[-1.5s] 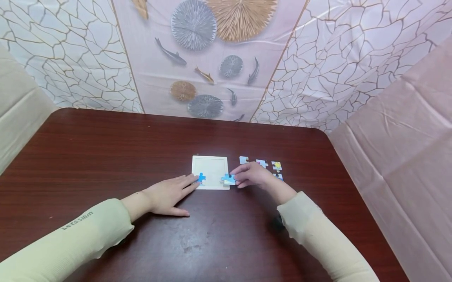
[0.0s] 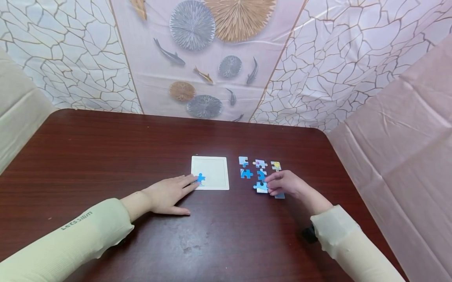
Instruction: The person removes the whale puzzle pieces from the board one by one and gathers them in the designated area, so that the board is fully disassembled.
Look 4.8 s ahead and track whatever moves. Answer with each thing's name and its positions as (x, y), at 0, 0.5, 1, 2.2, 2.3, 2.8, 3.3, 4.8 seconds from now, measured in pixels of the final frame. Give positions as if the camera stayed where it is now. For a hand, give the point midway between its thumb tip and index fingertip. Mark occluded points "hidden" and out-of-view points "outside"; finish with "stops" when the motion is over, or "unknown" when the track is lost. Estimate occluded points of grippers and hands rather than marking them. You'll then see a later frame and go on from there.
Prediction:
blue and white corner puzzle piece: (201, 179) (201, 179) (201, 179) (201, 179) (201, 179) (201, 179) (199, 179) (209, 175)
right hand: (269, 182) (269, 184) (269, 180) (220, 171) (218, 171) (210, 172) (207, 172) (215, 173)

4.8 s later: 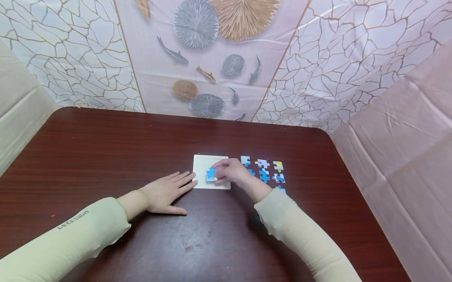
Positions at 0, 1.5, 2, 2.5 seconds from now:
blue and white corner puzzle piece: (211, 175) (244, 179) (248, 183) hidden
right hand: (217, 172) (251, 175) (254, 179) unknown

